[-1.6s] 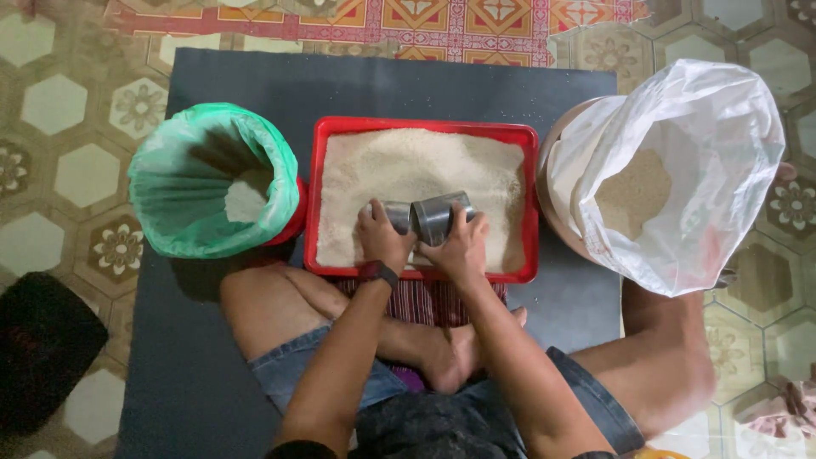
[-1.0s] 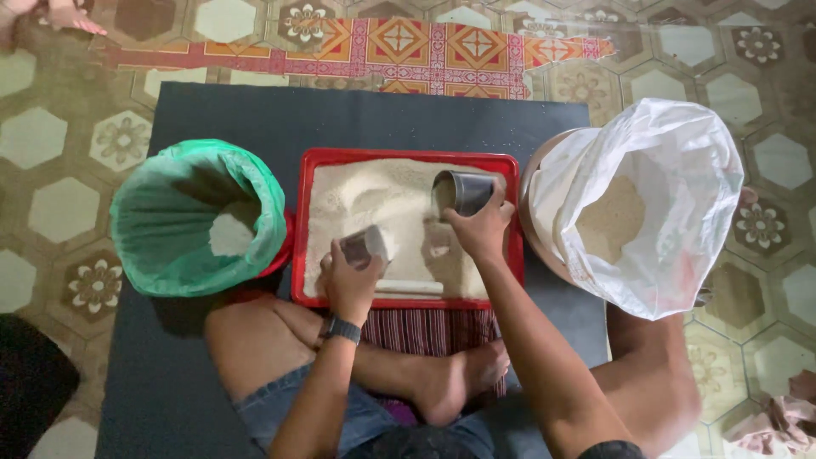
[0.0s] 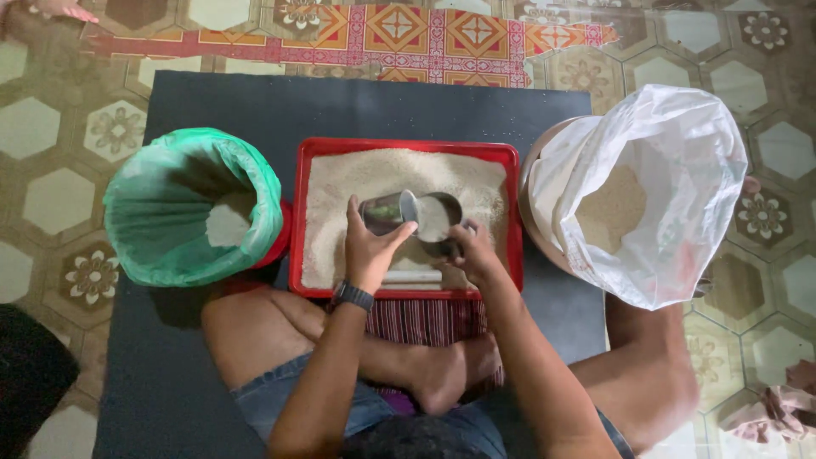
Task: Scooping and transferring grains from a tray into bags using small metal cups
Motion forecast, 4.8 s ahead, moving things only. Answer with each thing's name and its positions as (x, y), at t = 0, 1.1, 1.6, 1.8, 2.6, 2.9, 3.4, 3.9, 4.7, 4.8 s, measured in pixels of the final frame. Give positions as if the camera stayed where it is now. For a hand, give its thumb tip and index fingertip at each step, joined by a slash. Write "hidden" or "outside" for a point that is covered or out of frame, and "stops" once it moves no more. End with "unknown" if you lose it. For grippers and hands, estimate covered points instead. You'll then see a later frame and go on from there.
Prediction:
small metal cup: (389, 212) (421, 220) (428, 219) stops
large metal mug: (436, 219) (472, 207) (467, 198) (467, 199) (461, 193) (461, 192) (461, 190) (460, 185) (492, 234) (493, 238)
white leveling stick: (408, 275) (408, 275) (408, 275) (408, 275) (408, 275) (408, 275) (408, 275) (413, 277) (397, 263) (391, 261)
left hand: (420, 224)/(356, 197) (434, 278)/(435, 239) (441, 283)/(437, 238) (438, 283)/(435, 239) (440, 277)/(432, 234) (436, 277)/(431, 235) (422, 271)/(421, 240) (413, 283)/(415, 268) (390, 270)/(391, 255) (385, 268)/(386, 252)
right hand: (437, 226)/(459, 216) (461, 231)/(507, 181) (454, 233)/(495, 173) (453, 234)/(494, 173) (449, 234)/(483, 171) (450, 233)/(482, 170) (449, 231)/(481, 166) (447, 230)/(477, 163) (477, 272)/(505, 218) (479, 276)/(507, 223)

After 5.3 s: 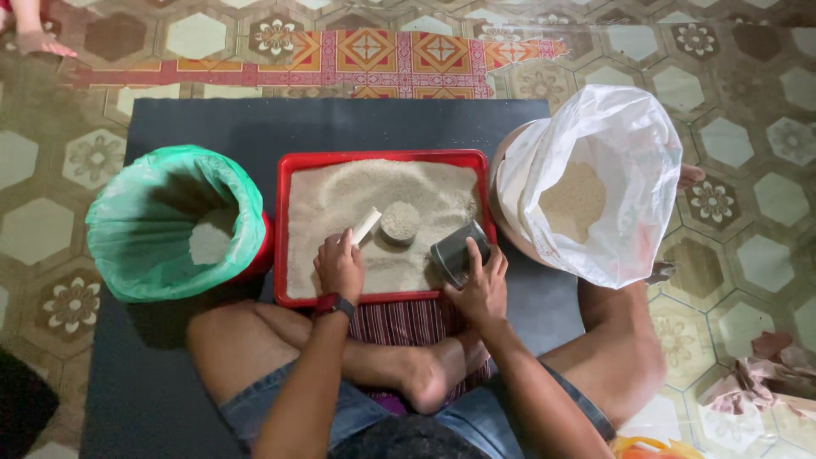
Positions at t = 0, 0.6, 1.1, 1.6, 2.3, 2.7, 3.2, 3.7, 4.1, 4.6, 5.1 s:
white leveling stick: (358, 235) (416, 202) (399, 261) (383, 284) (380, 279) (380, 276) (361, 282) stops
left hand: (356, 247)/(352, 229) (393, 215)/(404, 203) (372, 279)/(386, 258) (372, 295)/(384, 279) (374, 289)/(375, 273) (372, 290)/(372, 272) (372, 287)/(371, 272) (370, 289)/(366, 272) stops
right hand: (445, 287)/(471, 237) (447, 290)/(470, 241) (446, 289)/(470, 241) (443, 292)/(469, 243) (445, 292)/(468, 244) (446, 293)/(468, 243) (482, 263)/(499, 246) (498, 266)/(499, 265) (498, 278)/(507, 289) (491, 282)/(496, 288) (490, 280)/(496, 288)

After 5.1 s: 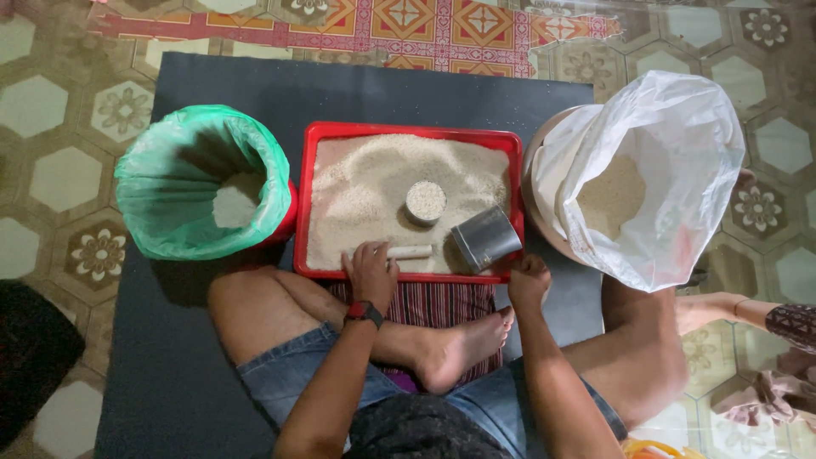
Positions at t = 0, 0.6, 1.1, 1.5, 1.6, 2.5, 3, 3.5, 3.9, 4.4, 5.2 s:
small metal cup: (425, 203) (425, 203) (425, 203) (425, 203) (425, 203) (425, 203) (425, 203) (425, 203) (425, 203) (422, 194) (370, 156)
left hand: (393, 262)/(390, 244) (393, 261)/(391, 243) (394, 260)/(390, 242) (394, 259)/(391, 242) (394, 256)/(392, 240) (409, 245)/(408, 239) (424, 242)/(427, 236) (418, 246)/(424, 240) (412, 248)/(419, 240) (431, 217)/(403, 177) (397, 175)/(345, 132)
right hand: (519, 263)/(524, 273) (520, 265)/(523, 273) (518, 264)/(523, 273) (519, 266)/(523, 273) (520, 266)/(524, 273) (364, 320)/(390, 278) (401, 319)/(412, 310) (412, 319)/(426, 320) (412, 315)/(427, 319) (416, 303)/(425, 312) (417, 295)/(426, 309)

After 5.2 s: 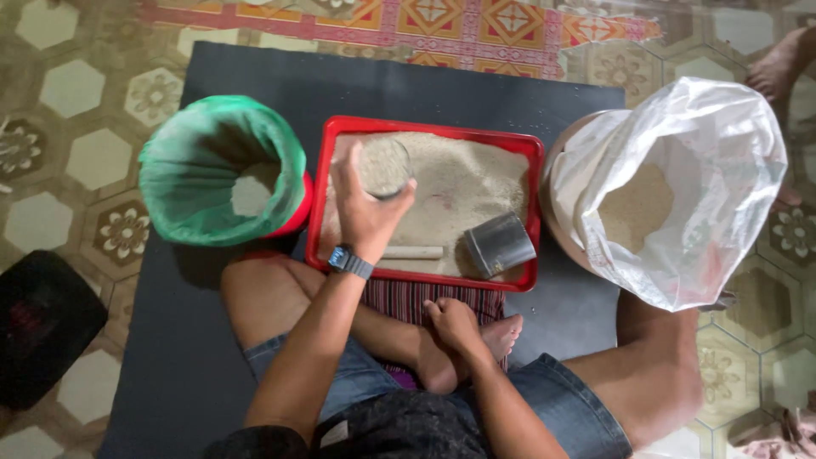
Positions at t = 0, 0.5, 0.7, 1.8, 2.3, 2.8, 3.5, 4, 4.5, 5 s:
small metal cup: (383, 168) (242, 157) (237, 157) (226, 150) (237, 161) (331, 192) (375, 216) (407, 215) (371, 213) (393, 210)
large metal mug: (500, 245) (500, 245) (500, 245) (500, 245) (500, 245) (497, 244) (495, 218) (449, 215) (503, 175) (437, 206)
left hand: (409, 188)/(359, 143) (254, 138)/(183, 122) (235, 136)/(182, 129) (192, 126)/(197, 134) (229, 139)/(176, 144) (342, 183)/(286, 163) (385, 218)/(350, 196) (427, 224)/(388, 201) (393, 224)/(341, 202) (414, 219)/(367, 197)
right hand: (428, 305)/(436, 319) (426, 305)/(437, 321) (427, 305)/(438, 320) (427, 306)/(439, 324) (430, 306)/(438, 309) (471, 278)/(514, 228) (467, 237)/(511, 202) (427, 238)/(471, 201) (479, 201)/(526, 162) (421, 236)/(460, 192)

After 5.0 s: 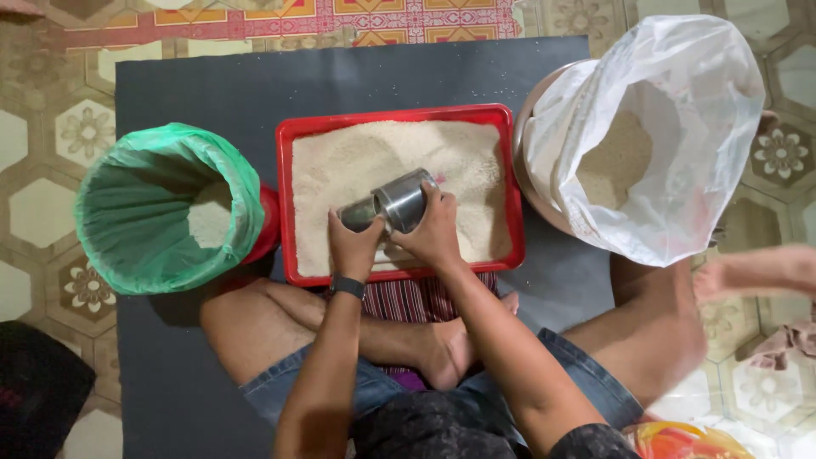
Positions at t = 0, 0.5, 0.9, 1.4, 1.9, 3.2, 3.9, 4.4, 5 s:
small metal cup: (358, 213) (378, 194) (410, 200) (413, 207) stops
large metal mug: (405, 199) (455, 168) (458, 164) (453, 166) (448, 161) (453, 176) (480, 232) stops
white leveling stick: (390, 254) (390, 254) (390, 254) (390, 254) (390, 254) (390, 254) (391, 253) (391, 182) (409, 192)
left hand: (382, 218)/(332, 204) (381, 200)/(366, 183) (419, 232)/(420, 205) (422, 252)/(415, 215) (416, 255)/(415, 214) (415, 255)/(414, 221) (388, 260)/(388, 243) (384, 194)/(383, 177) (396, 202)/(407, 185)
right hand: (392, 233)/(423, 182) (462, 180)/(489, 170) (450, 187)/(498, 139) (440, 208)/(477, 146) (435, 207)/(466, 139) (453, 225)/(461, 173) (465, 270)/(498, 220) stops

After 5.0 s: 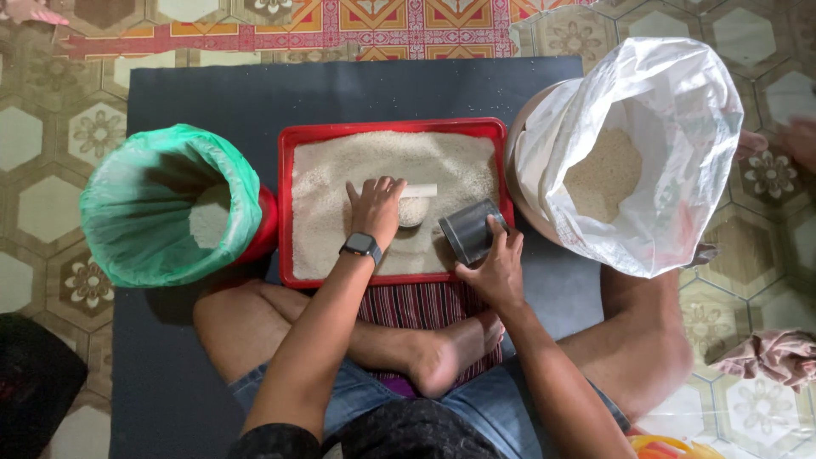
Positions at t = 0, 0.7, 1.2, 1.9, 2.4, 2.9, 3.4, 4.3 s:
white leveling stick: (402, 191) (385, 256) stops
left hand: (390, 202)/(401, 185) (377, 268)/(383, 255) (378, 267)/(377, 244) (380, 268)/(375, 242) (375, 266)/(371, 240) (375, 265)/(370, 242) (374, 266)/(369, 244) (413, 288)/(375, 232)
right hand: (458, 270)/(490, 219) (456, 267)/(484, 220) (427, 325)/(428, 323) (479, 303)/(489, 302) (475, 319)/(483, 327) (461, 320)/(473, 331) (464, 320)/(474, 334) (455, 312)/(470, 320)

